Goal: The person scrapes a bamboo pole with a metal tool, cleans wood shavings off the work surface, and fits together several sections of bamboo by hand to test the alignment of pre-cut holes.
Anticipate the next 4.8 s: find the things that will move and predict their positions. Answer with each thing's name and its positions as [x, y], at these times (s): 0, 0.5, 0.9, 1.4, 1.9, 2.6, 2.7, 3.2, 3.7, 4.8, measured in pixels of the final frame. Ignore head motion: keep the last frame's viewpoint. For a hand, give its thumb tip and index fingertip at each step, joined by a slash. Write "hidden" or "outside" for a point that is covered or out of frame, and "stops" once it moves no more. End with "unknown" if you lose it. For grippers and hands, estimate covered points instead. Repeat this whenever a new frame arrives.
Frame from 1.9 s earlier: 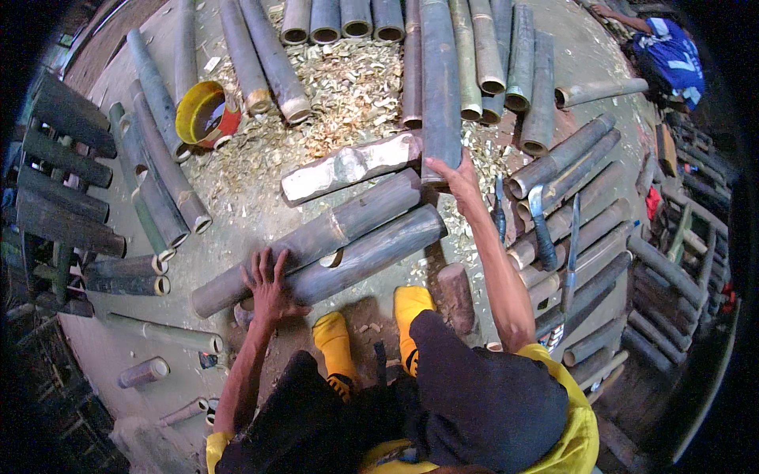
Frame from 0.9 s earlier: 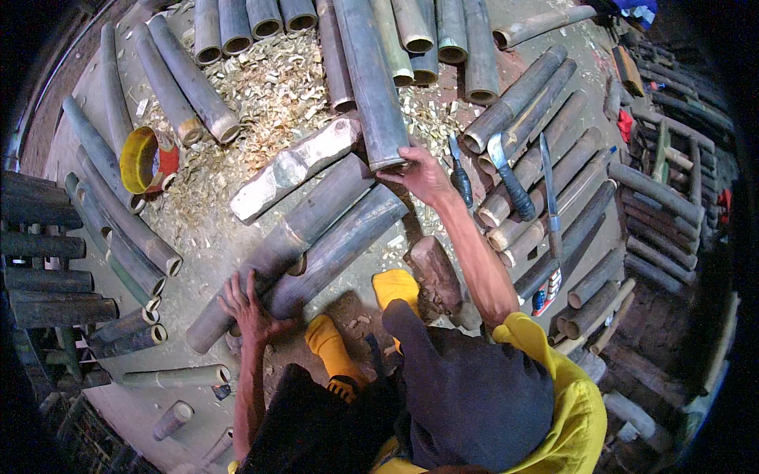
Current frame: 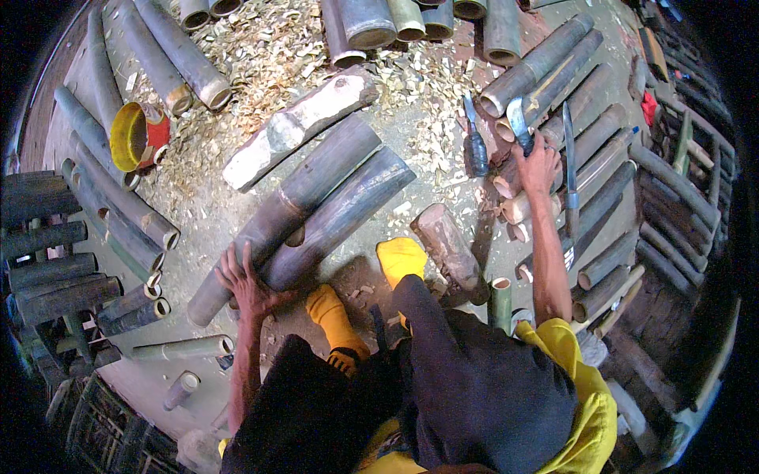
long purple-grey bamboo pole: [285, 211] [267, 222] [251, 248] [245, 248] [247, 247] [258, 236] stops
bamboo pole with two cut holes: [326, 225] [283, 265] [270, 305] [273, 293] [277, 291] [265, 291] [263, 287] [256, 275] [258, 275] [257, 283]
curved knife with black handle: [522, 128] [520, 128] hidden hidden hidden [563, 70] [391, 217] [308, 245] [288, 253] [309, 255]
left hand: [293, 290]/[246, 245] [292, 287]/[247, 239] [296, 281]/[248, 233] [299, 273]/[251, 227] [300, 272]/[254, 227] [292, 284]/[248, 234] [294, 289]/[248, 234] stops
right hand: [523, 148]/[540, 135] [517, 138]/[530, 126] [516, 128]/[531, 115] [534, 114]/[547, 104] [552, 124]/[563, 117] [559, 60]/[547, 63] [423, 186]/[409, 158] [348, 242]/[334, 216] [331, 246]/[317, 223] [338, 245]/[340, 231]

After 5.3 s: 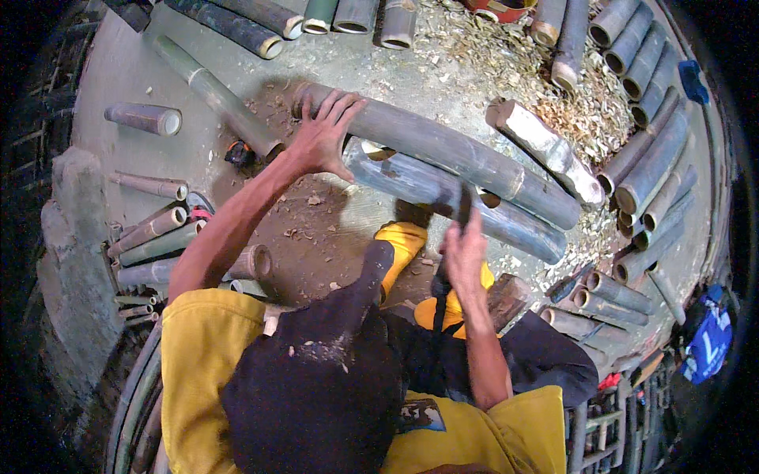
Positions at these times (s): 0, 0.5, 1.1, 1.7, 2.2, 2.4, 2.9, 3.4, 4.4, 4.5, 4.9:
long purple-grey bamboo pole: [441, 148] [444, 148] [438, 145] [441, 136] [455, 131] [454, 130] [449, 132] [471, 143] [466, 137] stops
bamboo pole with two cut holes: [451, 197] [446, 184] [437, 183] [419, 186] [419, 186] [419, 186] [419, 186] [419, 186] [485, 250] stops
curved knife with black handle: [459, 225] [373, 169] [374, 161] [445, 122] [410, 118] [408, 113] [546, 55] [633, 297] [576, 319] [576, 318] [576, 334]
left hand: [349, 182]/[362, 101] [353, 176]/[365, 97] [353, 174]/[366, 98] [352, 144]/[369, 83] [355, 119]/[376, 80] [355, 119]/[375, 79] [355, 122]/[376, 85] [351, 108]/[370, 67] [399, 235]/[421, 194] [399, 235]/[421, 193] [407, 230]/[431, 190]
right hand: [455, 225]/[463, 207] [371, 184]/[381, 166] [371, 177]/[382, 162] [443, 123]/[450, 119] [415, 128]/[425, 122] [412, 124]/[421, 116] [541, 55]/[543, 44] [614, 309]/[641, 293] [565, 324]/[581, 319] [565, 324]/[581, 319] [555, 322]/[575, 313]

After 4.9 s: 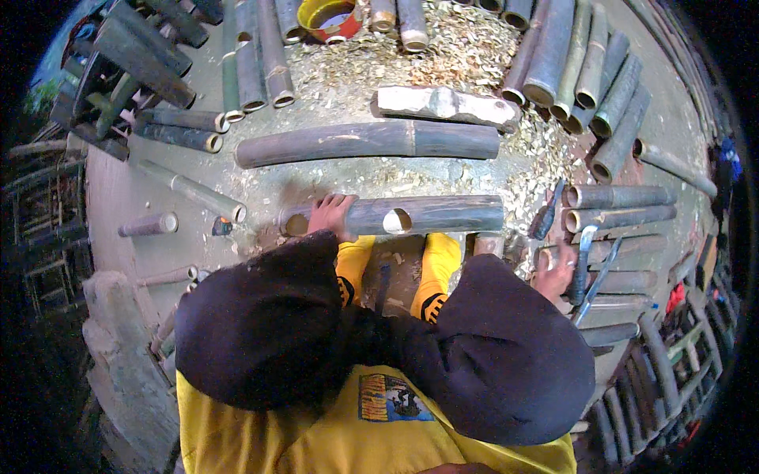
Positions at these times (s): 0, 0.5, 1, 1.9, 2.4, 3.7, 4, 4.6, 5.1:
long purple-grey bamboo pole: [368, 140] [368, 140] [368, 140] [368, 140] [368, 140] [340, 118] [455, 41] [564, 69] [572, 60]
bamboo pole with two cut holes: [394, 216] [378, 223] [386, 218] [383, 216] [396, 217] [403, 217] stops
left hand: [352, 239]/[353, 198] [352, 241]/[351, 201] [348, 240]/[349, 199] [346, 219]/[349, 198] [339, 203]/[319, 175] [296, 116]/[301, 106] [372, 115]/[377, 88] [363, 161]/[367, 150] [388, 137]/[388, 125]
right hand: [548, 259]/[563, 237] [483, 262]/[489, 245] [483, 267]/[490, 251] [479, 268]/[485, 254] [480, 231]/[498, 213] [460, 187]/[473, 150] [454, 196]/[476, 168] [549, 98]/[562, 114] [535, 99]/[554, 74]

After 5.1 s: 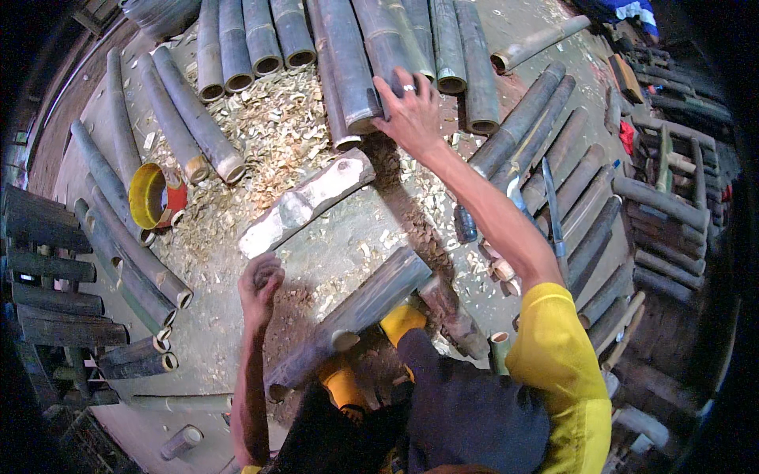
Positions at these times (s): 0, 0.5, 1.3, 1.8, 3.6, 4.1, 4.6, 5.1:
long purple-grey bamboo pole: [385, 47] [376, 34] [375, 23] stops
blue-grey bamboo section with pale node: [292, 31] [292, 31] [292, 31] [286, 17] [287, 11] [282, 21] [294, 74] [324, 124]
left hand: [281, 273]/[274, 258] [307, 192]/[299, 182] [319, 193]/[306, 187] [320, 194]/[307, 186] [318, 195]/[306, 189] [315, 194]/[304, 190] [312, 198]/[298, 180] [305, 194]/[295, 184]
right hand: [377, 121]/[376, 83] [375, 79]/[363, 53] [273, 76]/[267, 53] [303, 61]/[289, 38] [283, 60]/[276, 33] [299, 57]/[291, 30] [296, 115]/[290, 129] [342, 210]/[344, 182]

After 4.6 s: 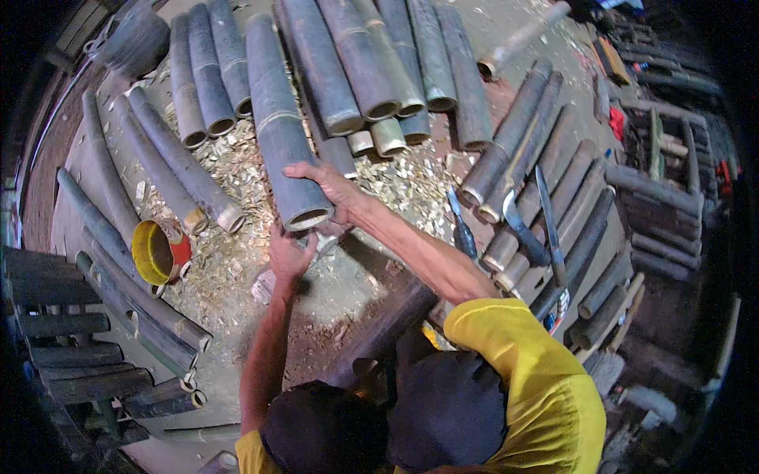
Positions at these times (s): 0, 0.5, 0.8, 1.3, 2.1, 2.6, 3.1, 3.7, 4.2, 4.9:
blue-grey bamboo section with pale node: [279, 121] [321, 175] [340, 198] [459, 122] [465, 66] [455, 57] stops
blue bamboo section: [206, 71] [206, 71] [206, 71] [206, 71] [206, 71] [206, 71] [208, 97] [212, 74] [208, 101] [219, 153]
right hand: [288, 171]/[283, 177] [349, 263]/[345, 225] [391, 300]/[381, 246] [467, 207]/[475, 166] [461, 107]/[489, 78] [277, 123]/[275, 94] [231, 127]/[217, 106] [236, 89]/[223, 69] [242, 123]/[233, 122] [235, 206]/[239, 202]

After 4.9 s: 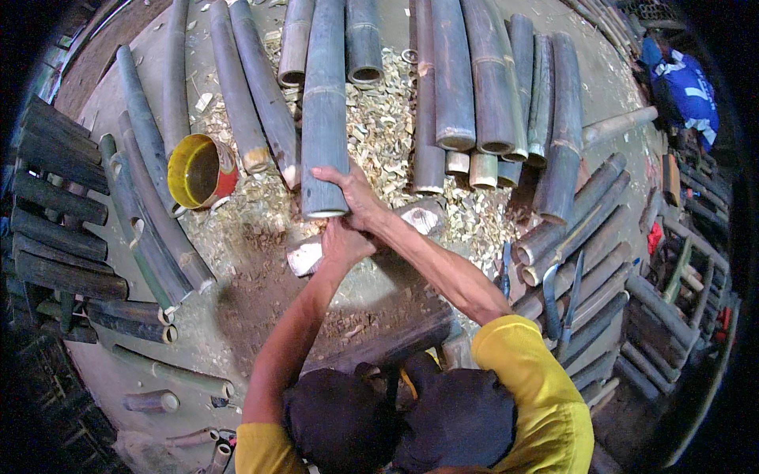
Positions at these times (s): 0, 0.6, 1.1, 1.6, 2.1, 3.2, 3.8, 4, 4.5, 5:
blue bamboo section: [325, 104] [495, 148] [547, 128] [539, 124] stops
blue-grey bamboo section: [363, 38] [363, 38] [363, 38] [363, 38] [363, 38] [355, 53] [363, 87] [357, 77] [331, 32] [331, 32]
pale grey bamboo section: [295, 39] [295, 39] [295, 39] [295, 39] [295, 39] [295, 39] [295, 39] [295, 39] [291, 21] [334, 99]
left hand: [379, 239]/[355, 211] [375, 224]/[364, 214] [373, 224]/[364, 214] [372, 226]/[363, 215] [375, 226]/[365, 215] [378, 231]/[366, 219] [379, 229]/[367, 216] [379, 229]/[368, 215] [379, 232]/[370, 216] [378, 225]/[368, 210]
right hand: [320, 166]/[318, 162] [476, 240]/[487, 204] [533, 184]/[555, 180] [539, 203]/[560, 192] [552, 196]/[566, 192] [372, 85]/[364, 87] [365, 151]/[372, 147] [358, 135]/[381, 120] [303, 79]/[291, 60] [376, 181]/[374, 157]

